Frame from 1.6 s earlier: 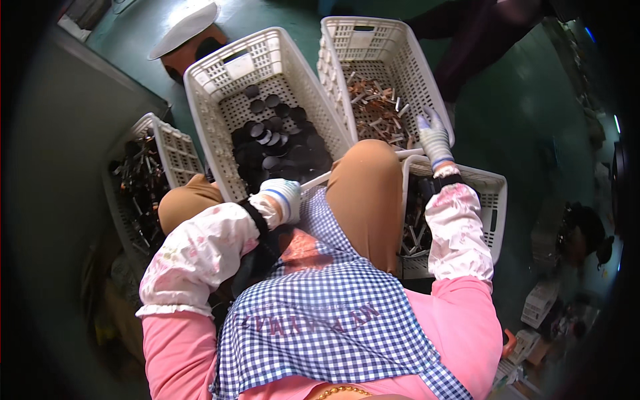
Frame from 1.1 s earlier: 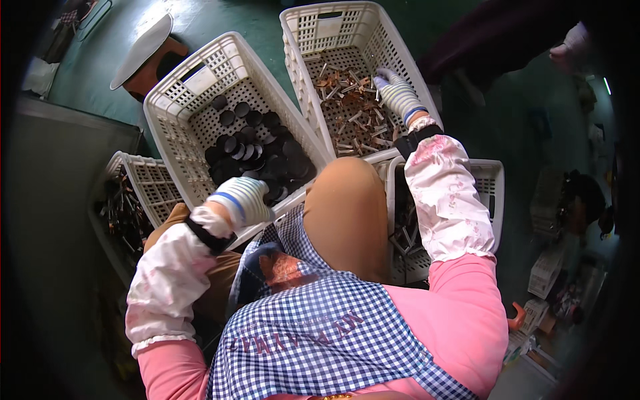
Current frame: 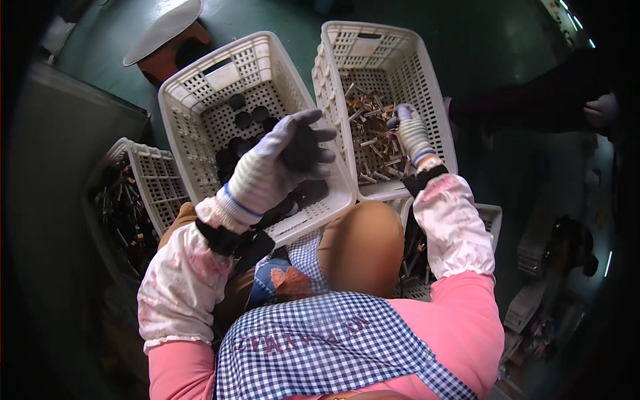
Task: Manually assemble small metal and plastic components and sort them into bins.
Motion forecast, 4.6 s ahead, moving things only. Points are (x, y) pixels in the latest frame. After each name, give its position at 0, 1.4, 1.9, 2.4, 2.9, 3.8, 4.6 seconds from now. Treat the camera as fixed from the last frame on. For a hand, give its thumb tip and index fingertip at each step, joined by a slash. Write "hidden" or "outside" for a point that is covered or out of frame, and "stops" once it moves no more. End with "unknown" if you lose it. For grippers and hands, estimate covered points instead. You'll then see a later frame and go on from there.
small stack of black discs: (302, 148) (259, 143) (262, 134) (252, 141) (248, 142) (234, 123) (228, 120)
forked metal clip with silver stem: hidden (306, 195) (300, 186) (293, 193) (285, 195) (485, 203) hidden
left hand: (284, 113)/(322, 116) (215, 103)/(277, 115) (213, 97)/(281, 110) (203, 102)/(275, 115) (194, 108)/(276, 116) (207, 104)/(238, 95) (207, 91)/(242, 97)
right hand: (400, 104)/(394, 108) (342, 166)/(304, 186) (314, 165)/(302, 181) (295, 184)/(289, 188) (268, 182)/(275, 189) (505, 173)/(481, 171) (388, 272)/(385, 271)

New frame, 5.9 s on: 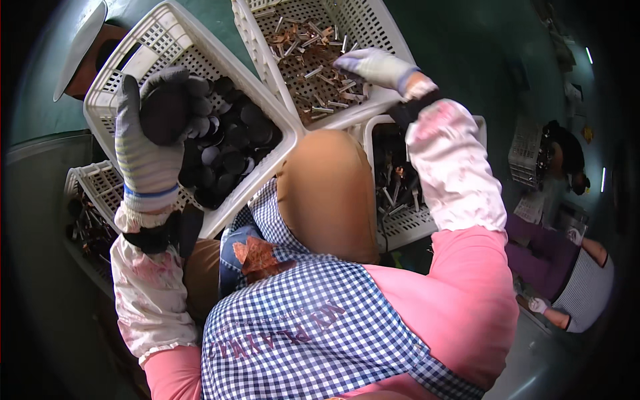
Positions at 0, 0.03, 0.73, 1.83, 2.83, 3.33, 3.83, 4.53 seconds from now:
small stack of black discs: (165, 113) (166, 112) (143, 87) (128, 120) (94, 132) (92, 151) (87, 148) (111, 160)
bunch of forked metal clips: hidden hidden hidden (191, 129) (160, 162) (168, 163) (185, 134) (171, 178)
left hand: (123, 83)/(180, 74) (124, 81)/(181, 72) (101, 61)/(154, 57) (69, 132)/(140, 65) (52, 150)/(99, 87) (43, 174)/(100, 93) (39, 177)/(96, 91) (50, 172)/(119, 100)
right hand: (347, 66)/(343, 70) (337, 67)/(335, 68) (307, 119)/(310, 116) (160, 117)/(190, 126) (134, 142)/(143, 138) (148, 148)/(151, 148) (176, 138)/(162, 119) (140, 145)/(144, 148)

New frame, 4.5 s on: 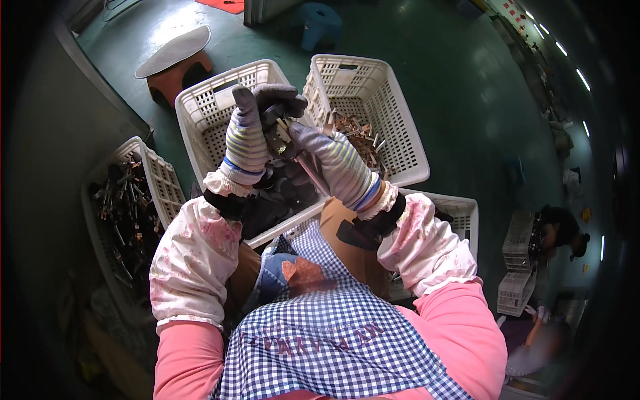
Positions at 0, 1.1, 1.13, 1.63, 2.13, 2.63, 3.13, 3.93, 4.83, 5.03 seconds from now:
bunch of forked metal clips: (305, 160) (425, 259) (423, 260) hidden hidden hidden hidden hidden hidden hidden
left hand: (231, 92)/(288, 97) (256, 92)/(282, 95) (258, 93)/(283, 96) (272, 105)/(286, 104) (260, 113)/(279, 106) (263, 106)/(281, 106) (266, 110)/(279, 107) (306, 119)/(314, 122) (299, 115)/(301, 122) (297, 134)/(302, 136)
right hand: (302, 128)/(289, 136) (424, 250)/(422, 253) (418, 254)/(418, 257) (407, 264)/(403, 271) (399, 265)/(400, 262) (413, 245)/(409, 250) (408, 233)/(403, 237) (357, 145)/(356, 147) (335, 160)/(333, 157) (347, 152)/(346, 149)

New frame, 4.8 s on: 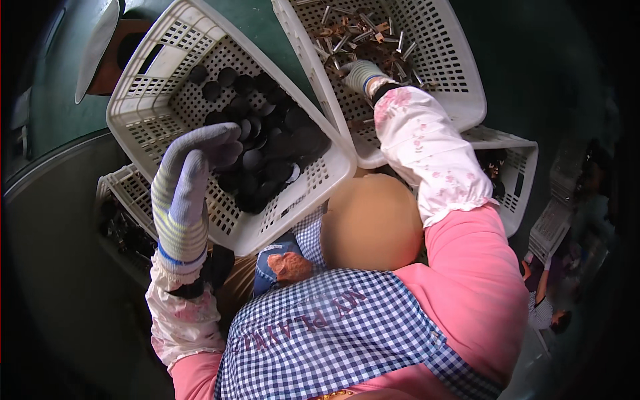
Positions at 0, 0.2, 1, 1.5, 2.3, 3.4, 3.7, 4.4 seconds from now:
left hand: (194, 150)/(221, 127) (224, 149)/(243, 133) (274, 122)/(270, 115) (273, 122)/(273, 122) (286, 114)/(297, 118) (331, 162)/(327, 148) (329, 159)/(334, 154) (274, 127)/(274, 102)
right hand: (345, 80)/(342, 74) (354, 82)/(352, 74) (384, 120)/(384, 118) (386, 119)/(384, 118) (385, 120)/(385, 119) (392, 112)/(392, 104) stops

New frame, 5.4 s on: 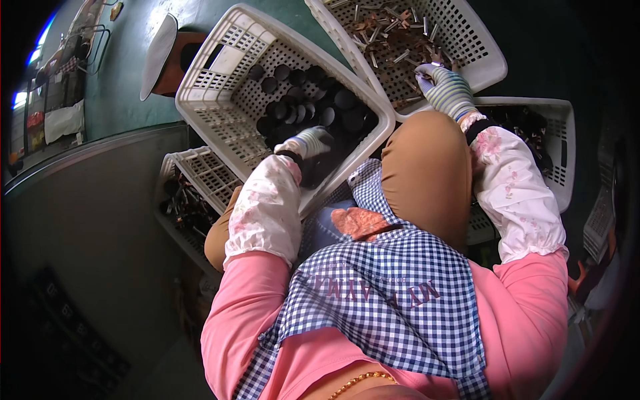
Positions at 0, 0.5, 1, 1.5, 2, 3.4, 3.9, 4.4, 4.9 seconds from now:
forked metal clip with silver stem: (437, 66) (435, 61) (436, 15) (259, 31) (291, 31) hidden hidden (262, 80) (264, 90)
stack of large black discs: hidden hidden (238, 91) (248, 69) (260, 69) (251, 63) (210, 87) (204, 87) (193, 94)
left hand: (327, 149)/(331, 139) (340, 119)/(341, 109) (233, 96)/(231, 67) (261, 79)/(251, 57) (273, 106)/(264, 68) (248, 71)/(243, 43) (170, 91)/(202, 57) (169, 87)/(194, 57) (167, 96)/(181, 65)
right hand: (421, 76)/(421, 71) (420, 73)/(421, 67) (419, 26)/(414, 23) (261, 60)/(257, 50) (259, 64)/(261, 53) (275, 53)/(267, 37) (286, 18)/(283, 40) (266, 34)/(270, 76) (270, 32)/(269, 84)

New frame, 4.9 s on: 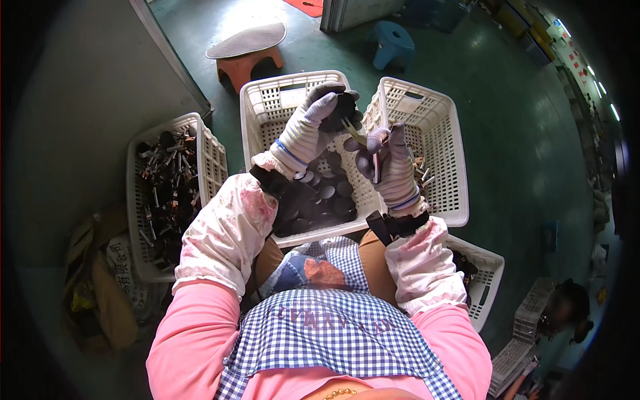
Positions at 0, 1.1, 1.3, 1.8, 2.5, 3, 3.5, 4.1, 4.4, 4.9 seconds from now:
forked metal clip with silver stem: (370, 148) (369, 152) (366, 156) (353, 155) (481, 188) hidden hidden hidden hidden hidden
stack of large black discs: (337, 110) (328, 118) (327, 123) (338, 135) (328, 123) (330, 133) (323, 133) (348, 134) (352, 131) (357, 131)
left hand: (333, 95)/(344, 89) (323, 92)/(339, 93) (330, 99)/(341, 102) (346, 117)/(352, 126) (330, 103)/(341, 111) (337, 112)/(343, 115) (329, 110)/(336, 116) (345, 118)/(360, 113) (351, 112)/(359, 113) (358, 115)/(360, 119)
right hand: (403, 128)/(374, 148) (390, 138)/(366, 160) (382, 145)/(363, 163) (353, 144)/(344, 162) (495, 179)/(479, 172) (416, 307)/(417, 302) (407, 319)/(404, 313) (431, 181)/(431, 178) (409, 174)/(412, 174) (387, 191)/(393, 194)

